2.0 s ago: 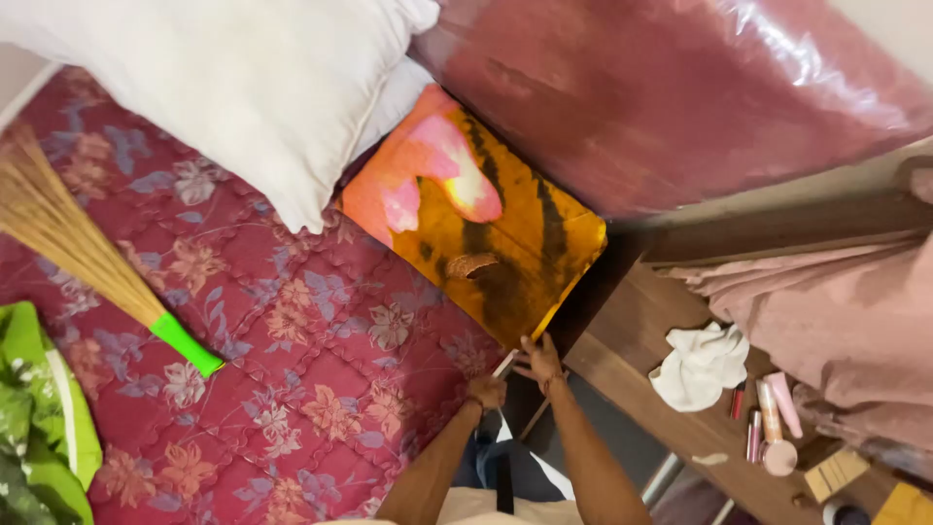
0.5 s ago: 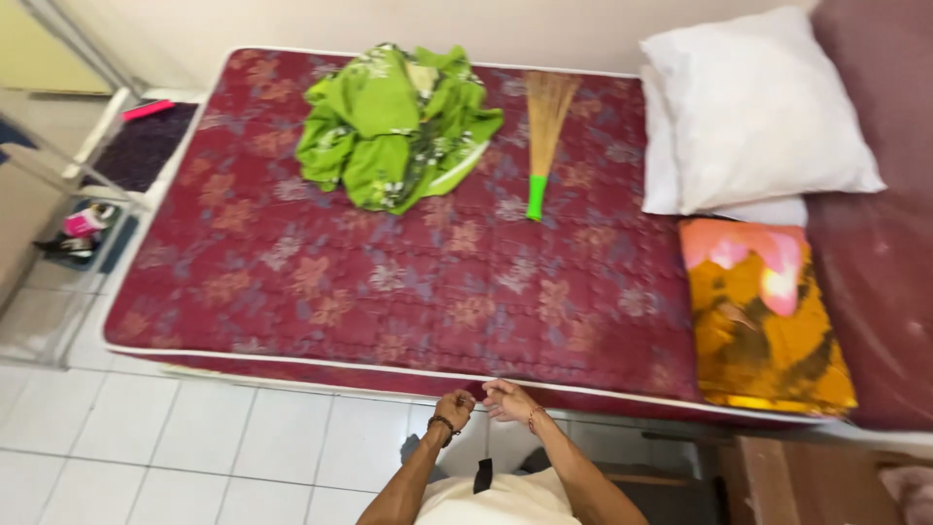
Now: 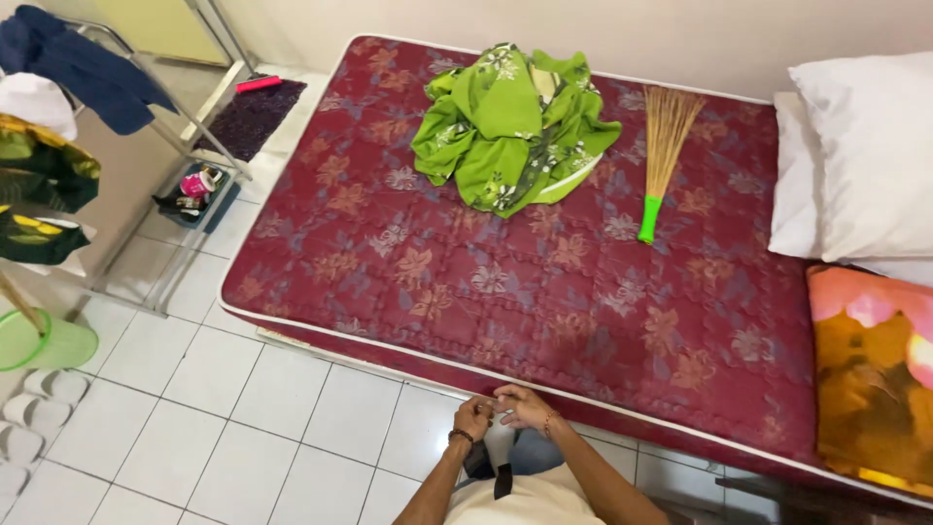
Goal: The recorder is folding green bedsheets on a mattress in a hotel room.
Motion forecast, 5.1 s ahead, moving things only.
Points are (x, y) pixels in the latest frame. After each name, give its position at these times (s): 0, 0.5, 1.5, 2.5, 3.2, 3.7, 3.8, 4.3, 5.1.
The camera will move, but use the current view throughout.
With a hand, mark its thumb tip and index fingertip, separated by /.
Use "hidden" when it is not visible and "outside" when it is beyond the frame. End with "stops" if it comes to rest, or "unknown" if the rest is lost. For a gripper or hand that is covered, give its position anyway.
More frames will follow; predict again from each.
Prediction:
large green floral bedsheet: (522, 128) (522, 128) (512, 123) (460, 176) (425, 164) (477, 183) (483, 182) (498, 184) (495, 173)
left hand: (492, 400)/(493, 404) (432, 359)/(435, 361) (412, 317)/(414, 313) (414, 279)/(423, 278) (400, 222)/(407, 213) (417, 183)/(421, 173) (403, 173)/(405, 166) (398, 159)/(399, 153) (462, 162)/(462, 159)
right hand: (498, 396)/(494, 393) (460, 329)/(457, 329) (484, 193)/(476, 198) (450, 227)/(479, 225) (395, 220)/(405, 223) (555, 216)/(546, 207) (580, 213)/(571, 199) (620, 183)/(608, 167) (595, 151)/(573, 144)

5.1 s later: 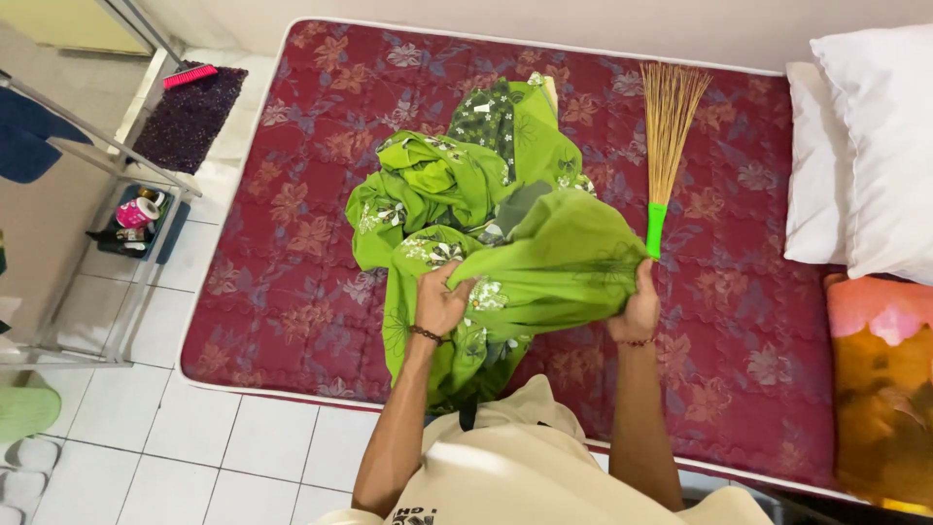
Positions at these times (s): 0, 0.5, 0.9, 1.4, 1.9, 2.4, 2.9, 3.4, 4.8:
large green floral bedsheet: (510, 262) (498, 265) (602, 285) (576, 246) (505, 212) (473, 216) (474, 223) (466, 221) (467, 256)
left hand: (471, 278)/(470, 271) (534, 284)/(529, 248) (448, 360)/(422, 336) (369, 180)/(391, 163) (413, 278)/(401, 268) (442, 274)/(446, 274) (423, 291)/(448, 285) (408, 303)/(419, 285) (341, 338)/(350, 331)
right hand: (651, 260)/(618, 239) (589, 264)/(613, 241) (862, 304)/(842, 266) (792, 324)/(803, 279) (607, 322)/(623, 291) (535, 342)/(530, 319) (502, 270)/(492, 284) (423, 324)/(414, 281) (591, 326)/(598, 321)

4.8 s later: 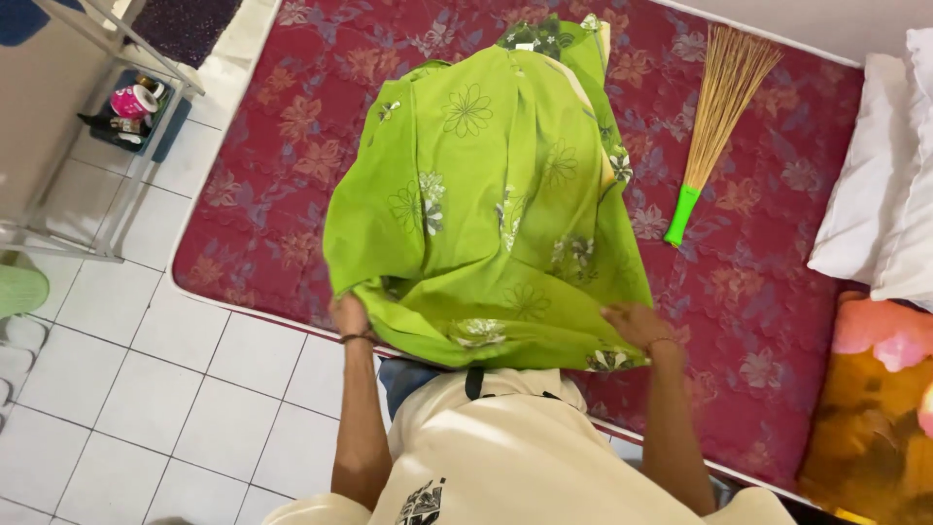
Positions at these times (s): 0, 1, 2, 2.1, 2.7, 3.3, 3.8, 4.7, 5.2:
large green floral bedsheet: (488, 219) (525, 215) (544, 220) (550, 220) (542, 249) (551, 221) (551, 221) (521, 204) (521, 209)
left hand: (348, 283)/(358, 277) (489, 316)/(514, 308) (481, 304)/(506, 295) (502, 352)/(533, 350) (500, 245)/(506, 247) (536, 310)/(541, 305) (469, 227)/(488, 223) (521, 293)/(510, 206) (458, 268)/(447, 199)
right hand: (603, 312)/(610, 306) (567, 332)/(544, 301) (579, 317)/(557, 254) (562, 310)/(539, 252) (554, 412)/(535, 406) (550, 322)/(553, 303) (554, 359)/(519, 313) (542, 308)/(543, 264) (570, 282)/(573, 284)

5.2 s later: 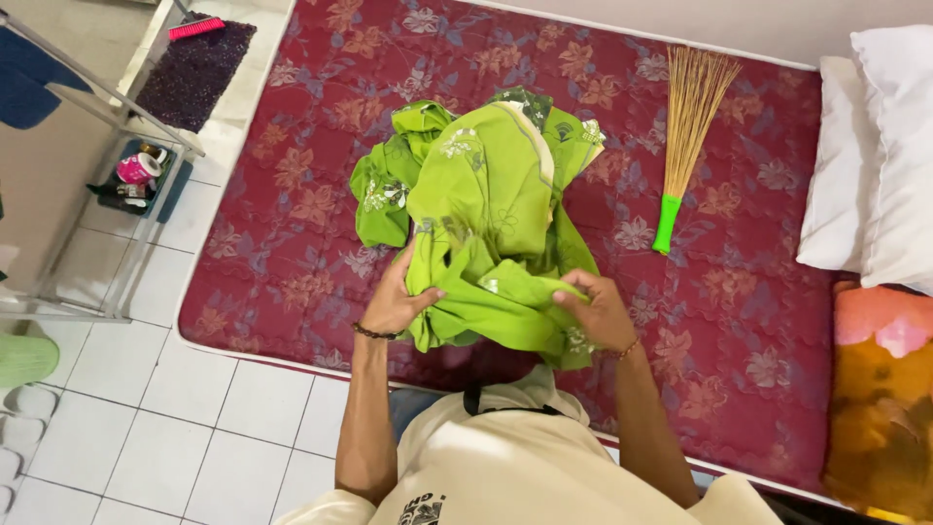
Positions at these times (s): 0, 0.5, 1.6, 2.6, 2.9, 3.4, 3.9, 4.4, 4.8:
large green floral bedsheet: (499, 233) (492, 234) (491, 231) (480, 240) (491, 237) (486, 235) (502, 246) (471, 227) (482, 217)
left hand: (445, 295)/(428, 230) (435, 294)/(415, 236) (467, 300)/(489, 246) (380, 237)/(348, 182) (492, 293)/(506, 256) (495, 284)/(479, 281) (454, 270)/(448, 260) (424, 231)/(425, 209) (447, 211)/(439, 165)
right hand: (553, 298)/(556, 299) (554, 272)/(550, 260) (508, 301)/(506, 294) (576, 286)/(556, 262) (539, 292)/(516, 294) (523, 295)/(522, 272) (594, 176)/(587, 166) (463, 113)/(417, 67) (484, 251)/(496, 233)

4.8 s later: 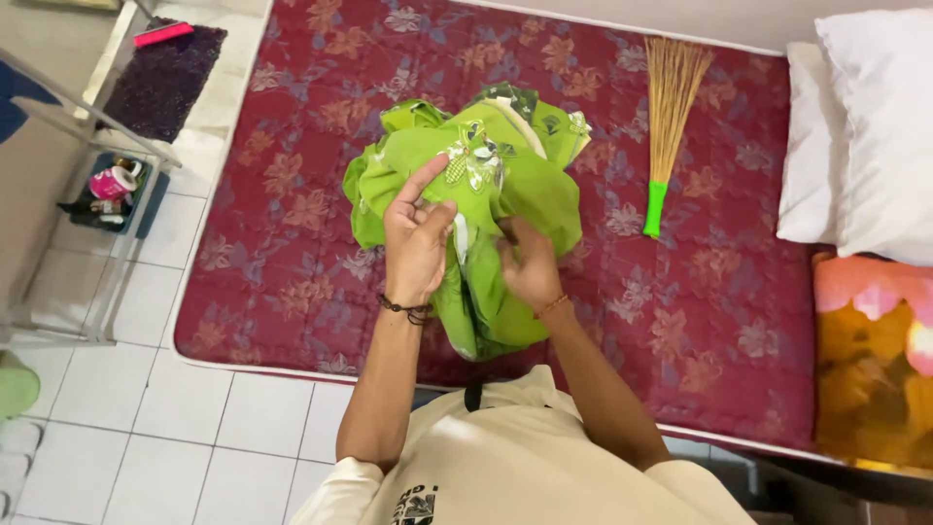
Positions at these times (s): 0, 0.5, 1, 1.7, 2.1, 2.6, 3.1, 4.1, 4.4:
large green floral bedsheet: (488, 211) (442, 201) (453, 216) (449, 220) (455, 218) (465, 217) (473, 212) (504, 221) (505, 224)
left hand: (456, 208)/(444, 161) (353, 152)/(340, 104) (302, 96)/(285, 59) (294, 84)/(277, 53) (305, 94)/(281, 54) (317, 95)/(300, 56) (302, 85)/(298, 52) (346, 80)/(345, 28) (353, 59)/(352, 33)
right hand: (490, 246)/(502, 227) (508, 245)/(528, 205) (669, 320)/(685, 310) (625, 350)/(663, 343) (649, 339)/(667, 308) (658, 373)/(666, 346) (705, 344)/(711, 340) (765, 384)/(778, 378) (828, 434)/(833, 429)

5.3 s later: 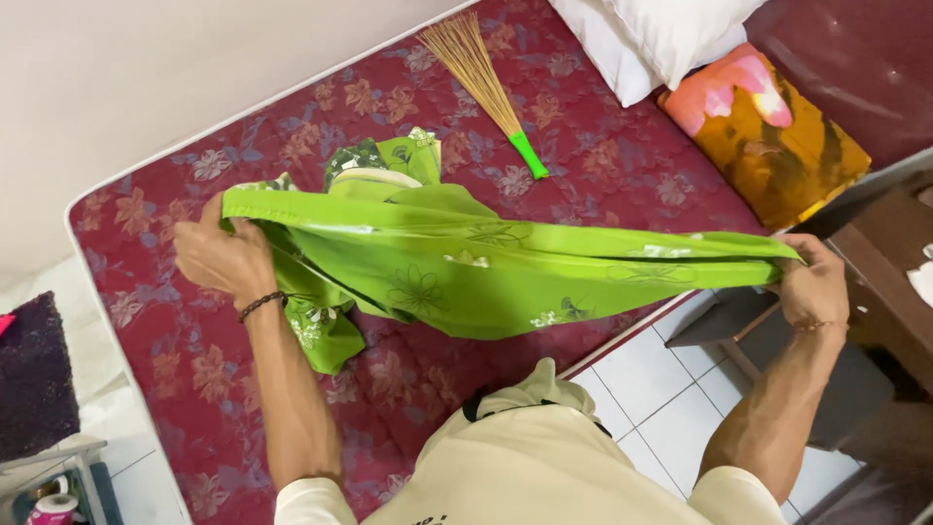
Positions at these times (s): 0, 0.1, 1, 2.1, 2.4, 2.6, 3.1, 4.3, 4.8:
large green floral bedsheet: (466, 260) (454, 261) (431, 299) (597, 250) (636, 236) (642, 224) (623, 172) (583, 147) (581, 159)
left hand: (230, 212)/(218, 197) (220, 212)/(211, 205) (222, 228)/(211, 221) (441, 115)/(443, 101) (500, 75)/(508, 65) (575, 48)/(570, 54) (720, 128)/(713, 116) (697, 186)/(706, 166) (685, 213)/(697, 194)
right hand: (795, 250)/(789, 241) (771, 262)/(758, 246) (814, 395)/(814, 381) outside/(928, 435) outside outside (736, 145)/(782, 107) (750, 178)/(760, 146) (762, 182)/(772, 151)

